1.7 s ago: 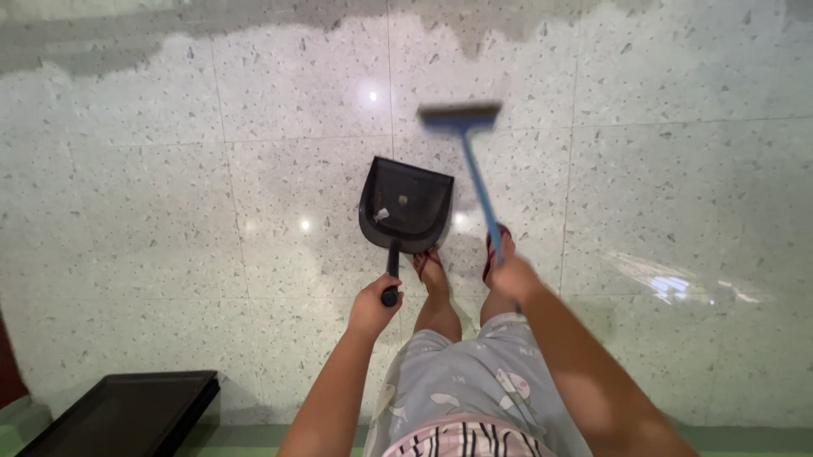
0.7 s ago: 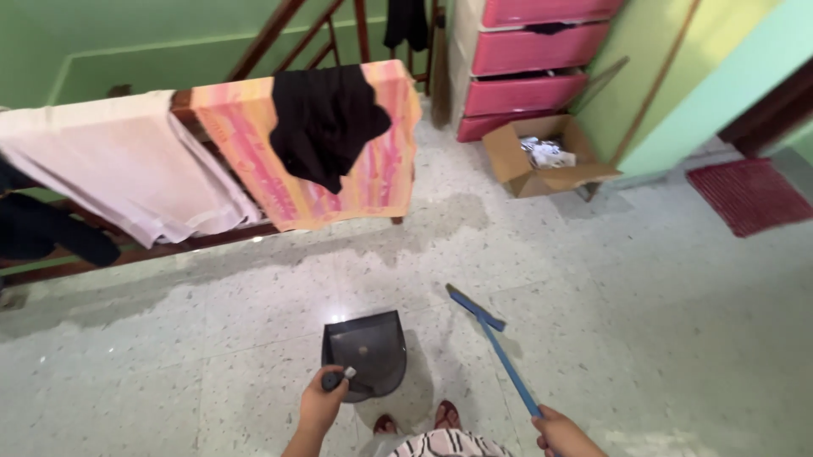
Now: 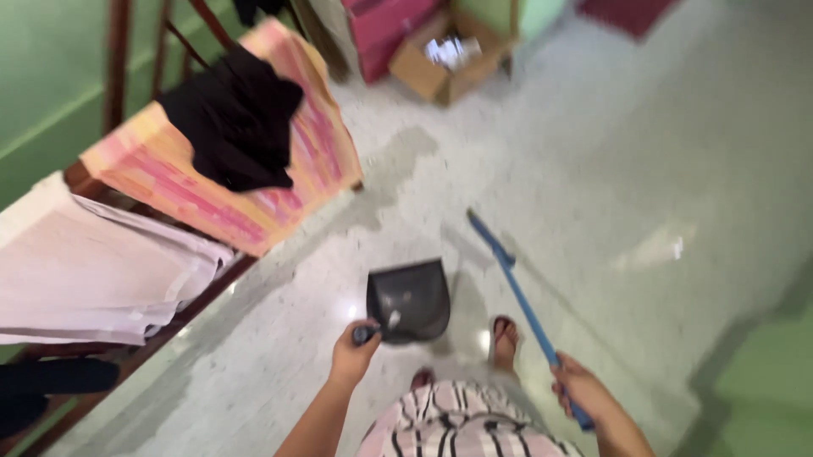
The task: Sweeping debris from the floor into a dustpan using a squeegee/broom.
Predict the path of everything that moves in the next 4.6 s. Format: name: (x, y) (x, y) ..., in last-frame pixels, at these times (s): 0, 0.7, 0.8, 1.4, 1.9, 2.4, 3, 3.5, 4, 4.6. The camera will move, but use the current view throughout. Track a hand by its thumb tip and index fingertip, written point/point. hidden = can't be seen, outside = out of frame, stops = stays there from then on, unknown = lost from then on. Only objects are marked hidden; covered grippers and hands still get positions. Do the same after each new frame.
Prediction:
black long-handled dustpan: (408, 302) (468, 349) (481, 350) (490, 309) (439, 275) (430, 272) (420, 288) (431, 298) (513, 322) (554, 344)
blue squeegee broom: (525, 305) (583, 400) (599, 405) (584, 333) (517, 240) (472, 290) (486, 256) (467, 330) (591, 312) (605, 393)
left hand: (378, 335)/(371, 325) (447, 382)/(447, 368) (460, 382)/(459, 369) (472, 355)/(469, 345) (425, 325)/(423, 315) (415, 325)/(415, 316) (392, 346)/(393, 337) (412, 359)/(413, 349) (477, 375)/(482, 363) (524, 407)/(527, 397)
right hand: (552, 366)/(555, 352) outside outside (612, 400)/(616, 388) (526, 282)/(528, 272) (481, 350)/(485, 338) (483, 297)/(492, 288) (488, 389)/(490, 376) (577, 355)/(588, 349) outside/(609, 456)

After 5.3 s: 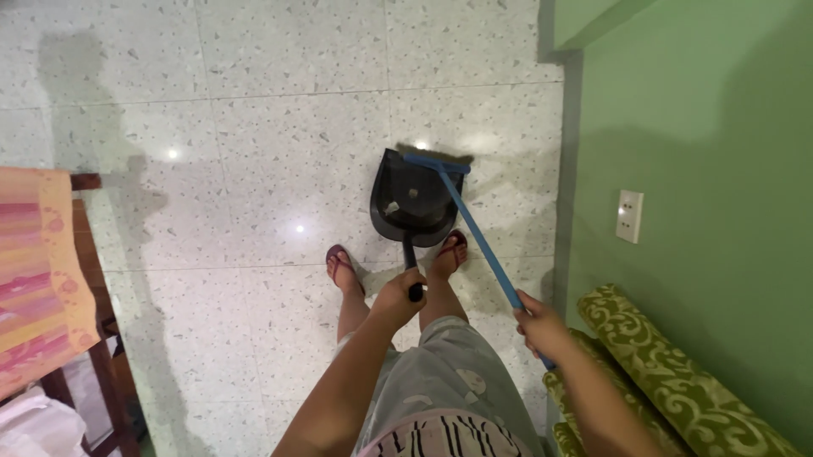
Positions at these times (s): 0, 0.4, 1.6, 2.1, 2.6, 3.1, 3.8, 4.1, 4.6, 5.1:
black long-handled dustpan: (414, 201) (433, 226) (449, 287) (460, 291) (471, 305) (478, 306) (479, 307) (476, 306) (457, 315) (435, 317)
blue squeegee broom: (479, 237) (551, 167) (530, 232) (527, 287) (515, 333) (544, 267) (554, 317) (520, 342) (545, 260) (490, 326)
left hand: (424, 296)/(423, 283) (429, 322)/(429, 306) (447, 376)/(448, 364) (460, 384)/(461, 372) (456, 403)/(461, 387) (458, 399)/(461, 386) (456, 395)/(459, 379) (458, 393)/(460, 380) (444, 394)/(441, 379) (430, 393)/(425, 380)
right hand: (515, 310)/(516, 289) (554, 233)/(555, 220) (536, 295)/(542, 276) (554, 375)/(559, 350) (524, 405)/(528, 381) (539, 334)/(541, 318) (547, 388)/(555, 367) (535, 412)/(538, 389) (548, 317)/(550, 298) (521, 396)/(522, 368)

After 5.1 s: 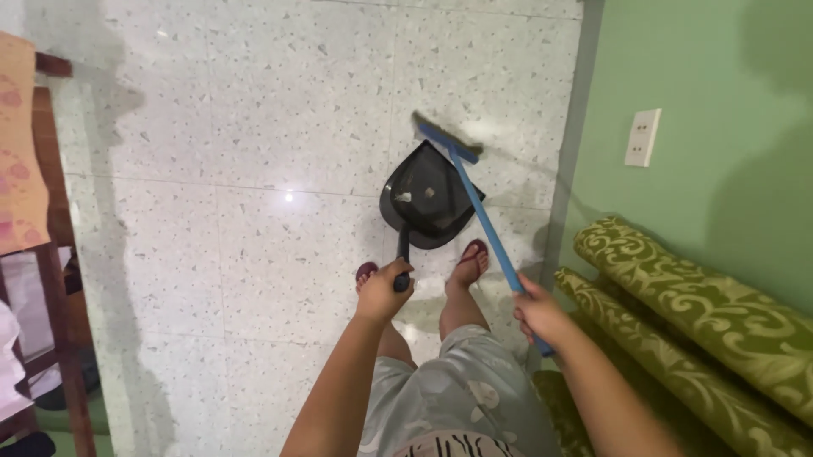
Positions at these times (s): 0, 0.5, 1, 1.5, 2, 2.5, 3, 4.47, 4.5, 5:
black long-handled dustpan: (428, 198) (334, 220) (301, 239) (356, 239) (424, 255) (448, 264) (456, 274) (439, 269) (438, 269) (368, 253)
blue squeegee broom: (486, 225) (428, 128) (384, 248) (484, 208) (489, 279) (529, 288) (519, 279) (488, 300) (492, 289) (459, 207)
left hand: (412, 283)/(408, 268) (334, 301)/(327, 290) (311, 314)/(305, 307) (353, 321)/(350, 310) (397, 335)/(400, 325) (417, 348)/(421, 336) (423, 353)/(425, 342) (409, 350)/(411, 337) (405, 349)/(408, 337) (345, 344)/(343, 330)
right hand: (513, 298)/(517, 275) (435, 197)/(447, 181) (425, 310)/(427, 280) (488, 277)/(497, 257) (481, 346)/(494, 327) (510, 348)/(515, 333) (520, 370)/(531, 345) (494, 366)/(502, 343) (496, 362)/(504, 339) (455, 273)/(471, 250)

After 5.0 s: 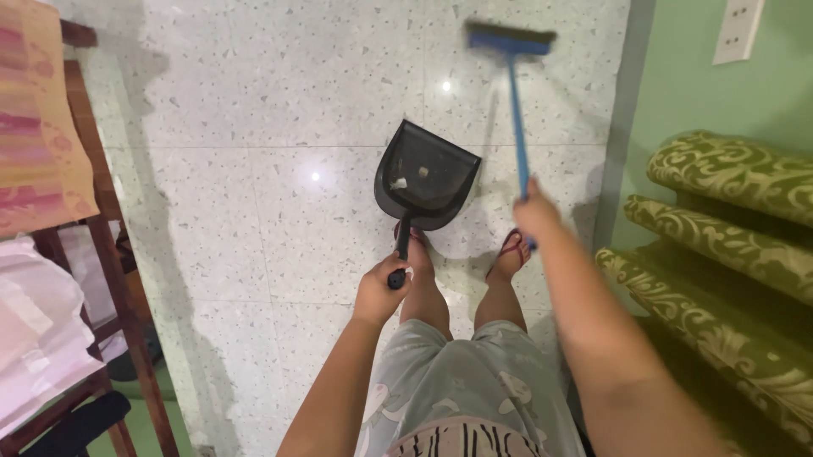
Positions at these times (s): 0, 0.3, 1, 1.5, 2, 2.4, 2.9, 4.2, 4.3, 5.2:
black long-handled dustpan: (424, 178) (407, 174) (370, 181) (344, 184) (332, 123) (355, 95) (370, 87) (408, 53) (427, 45) (482, 3)
blue squeegee broom: (518, 124) (479, 202) (447, 116) (452, 191) (465, 61) outside (462, 91) outside outside outside
left hand: (408, 278)/(404, 263) (394, 268)/(391, 255) (372, 279)/(368, 266) (353, 264)/(348, 251) (362, 222)/(354, 208) (397, 192)/(387, 181) (405, 193)/(395, 182) (429, 173)/(422, 159) (441, 163)/(434, 148) (487, 127)/(487, 109)
right hand: (518, 200)/(533, 175) (508, 282)/(510, 247) (465, 184)/(477, 155) (482, 276)/(493, 247) (509, 130)/(511, 115) outside (529, 145)/(526, 125) (580, 29)/(580, 6) outside (638, 3)/outside

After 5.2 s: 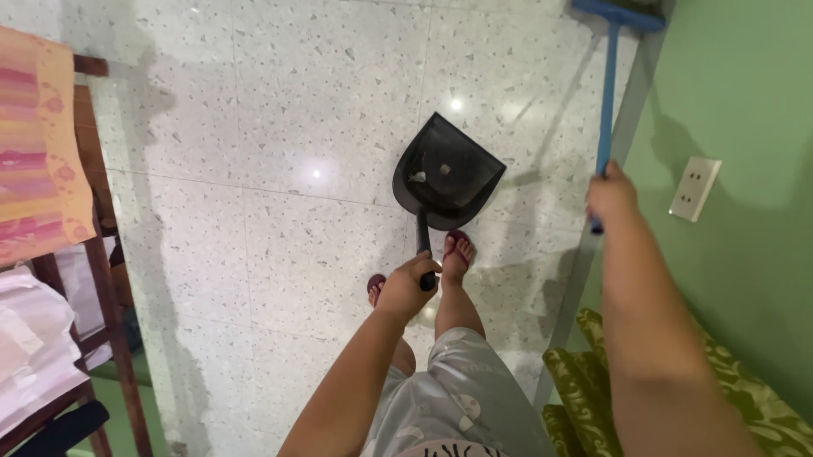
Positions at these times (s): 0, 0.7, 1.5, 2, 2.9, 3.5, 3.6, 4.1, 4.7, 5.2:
black long-handled dustpan: (446, 174) (463, 192) (419, 276) (423, 290) (437, 283) (441, 298) (440, 299) (436, 298) (435, 294) (435, 303)
blue squeegee broom: (607, 105) (539, 237) (495, 334) (456, 325) (530, 272) (483, 345) (505, 340) (473, 323) (510, 349) (432, 365)
left hand: (436, 284)/(438, 268) (424, 291)/(425, 278) (345, 333)/(354, 323) (350, 340)/(363, 333) (365, 344)/(374, 338) (363, 353)/(372, 343) (363, 353)/(373, 344) (368, 353)/(374, 349) (354, 352)/(366, 344) (361, 367)/(373, 360)
right hand: (592, 176)/(604, 159) (545, 340)/(553, 316) (452, 400)/(467, 383) (417, 375)/(426, 363) (497, 338)/(506, 325) (442, 428)/(456, 411) (460, 401)/(468, 384) (415, 363)/(450, 350) (468, 395)/(496, 378) (402, 417)/(422, 391)

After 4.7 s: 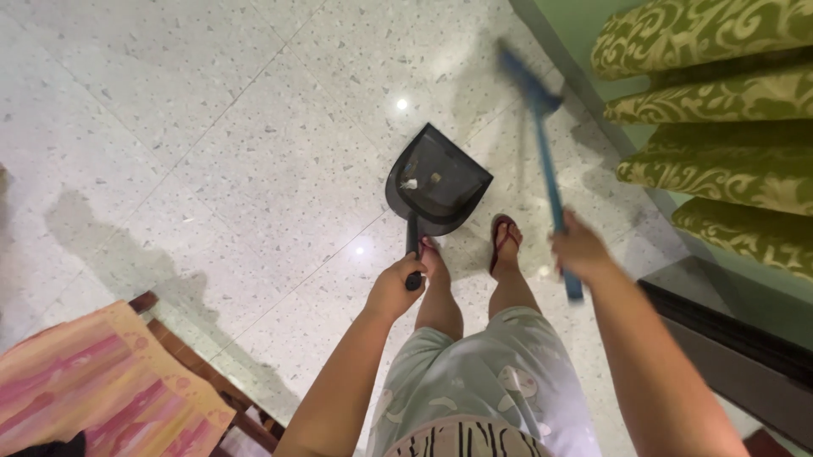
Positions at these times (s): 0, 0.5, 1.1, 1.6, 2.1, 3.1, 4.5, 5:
black long-handled dustpan: (436, 183) (445, 190) (482, 204) (466, 201) (416, 206) (281, 311) outside outside
blue squeegee broom: (549, 171) (505, 249) (582, 194) (559, 212) (496, 222) (488, 131) outside outside
left hand: (421, 285)/(423, 269) (439, 293)/(443, 278) (467, 301)/(470, 286) (445, 293)/(449, 279) (410, 289)/(409, 276) (270, 365)/(252, 355) outside outside
right hand: (552, 239)/(567, 207) (519, 309)/(521, 278) (563, 248)/(579, 228) (570, 283)/(574, 252) (520, 275)/(514, 252) (569, 182)/(561, 161) outside outside

